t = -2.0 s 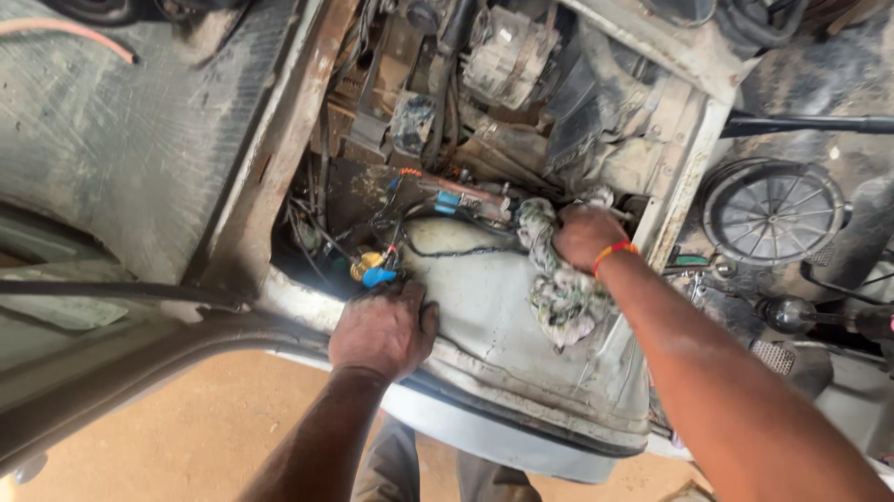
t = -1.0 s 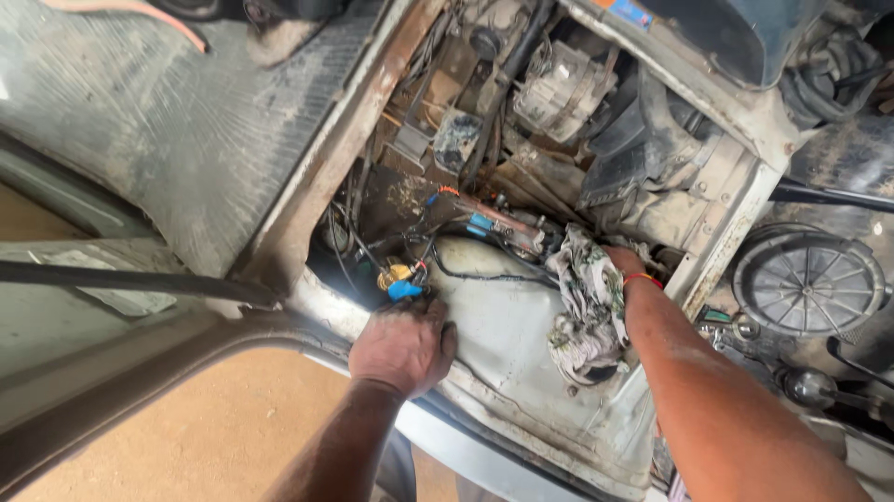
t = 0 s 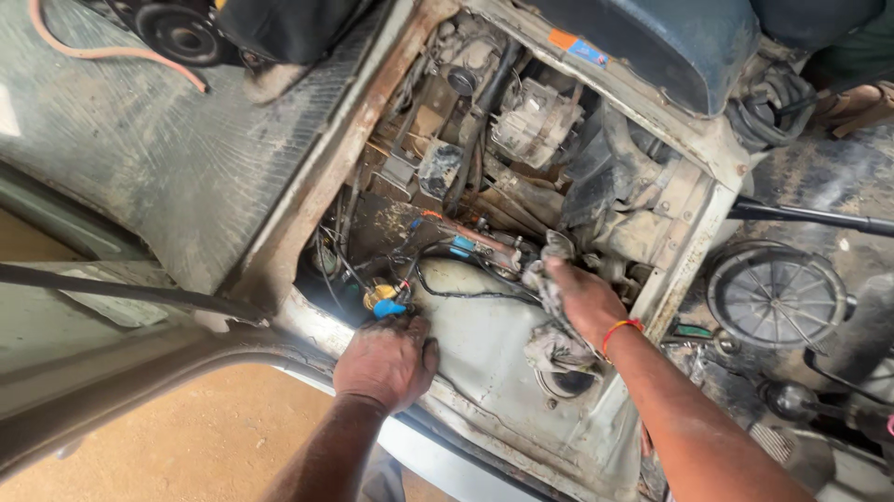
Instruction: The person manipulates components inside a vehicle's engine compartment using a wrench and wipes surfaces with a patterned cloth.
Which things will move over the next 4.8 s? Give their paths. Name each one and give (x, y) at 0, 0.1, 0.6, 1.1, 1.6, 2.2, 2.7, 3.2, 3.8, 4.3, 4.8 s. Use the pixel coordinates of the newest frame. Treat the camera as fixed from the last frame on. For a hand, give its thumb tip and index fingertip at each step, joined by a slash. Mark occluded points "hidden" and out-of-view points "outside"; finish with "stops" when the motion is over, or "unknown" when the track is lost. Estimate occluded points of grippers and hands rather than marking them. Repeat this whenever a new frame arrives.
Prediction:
white cloth with green pattern: (562, 304) (563, 299) (556, 304) (558, 291) (556, 289) (555, 297) (601, 328) (595, 326) (588, 323) (593, 324) (594, 319)
left hand: (436, 340)/(421, 330) (437, 340)/(422, 327) (438, 335)/(424, 322) (441, 331)/(426, 320) (441, 331)/(427, 322) (440, 334)/(426, 325) (433, 322)/(424, 312) (413, 262)/(413, 227) (390, 257)/(411, 244) (389, 258)/(409, 242) (401, 251)/(407, 236)
right hand: (555, 269)/(561, 279) (564, 272)/(565, 275) (568, 288)/(571, 286) (570, 277)/(573, 277) (560, 279)/(563, 285) (559, 274)/(559, 287) (598, 331)/(618, 328) stops

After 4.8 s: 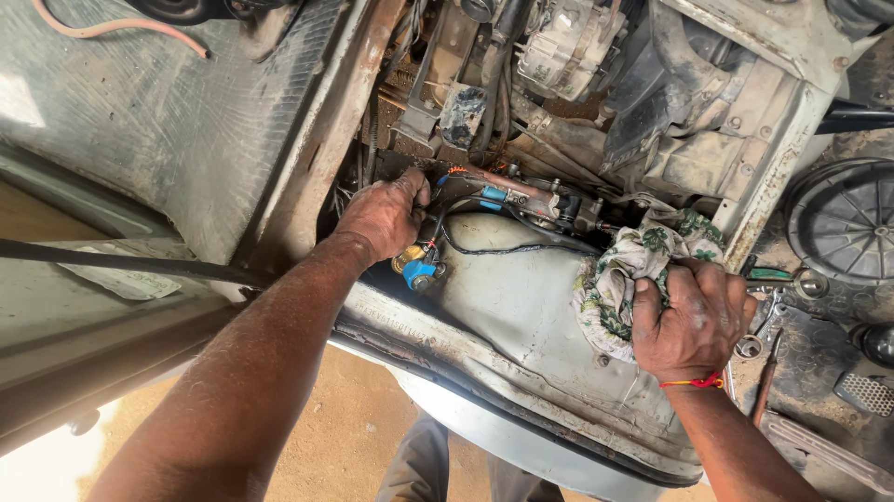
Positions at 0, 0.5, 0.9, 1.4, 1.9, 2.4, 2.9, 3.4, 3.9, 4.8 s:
white cloth with green pattern: (640, 273) (643, 278) (642, 276) (644, 275) (641, 277) (642, 276) (640, 280) (636, 267) (550, 188) (558, 201)
left hand: (417, 217)/(422, 201) (429, 211)/(426, 192) (416, 223)/(428, 191) (418, 216)/(423, 189) (435, 191)/(432, 178) (416, 212)/(421, 177) (438, 248)/(410, 214) (424, 274)/(392, 248) (421, 266)/(390, 250) (428, 267)/(396, 257)
right hand: (641, 283)/(667, 282) (641, 289)/(666, 287) (643, 288)/(667, 285) (642, 287)/(667, 287) (642, 288)/(667, 287) (642, 287)/(666, 286) (624, 297)/(665, 276) (653, 251)/(653, 253) (545, 208)/(545, 188) (537, 180)/(534, 189)

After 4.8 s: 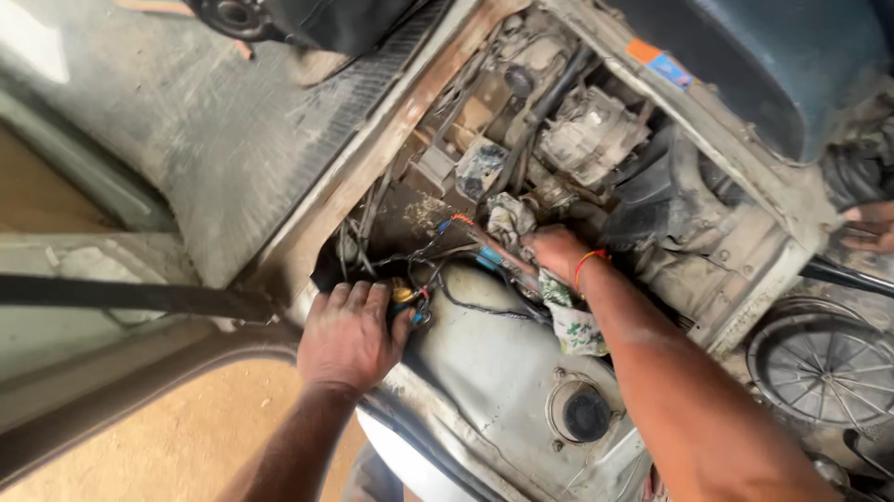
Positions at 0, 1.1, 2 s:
white cloth with green pattern: (545, 272) (538, 268) (553, 288)
right hand: (530, 247)/(525, 253) (534, 260)/(545, 260) (449, 324)/(500, 261)

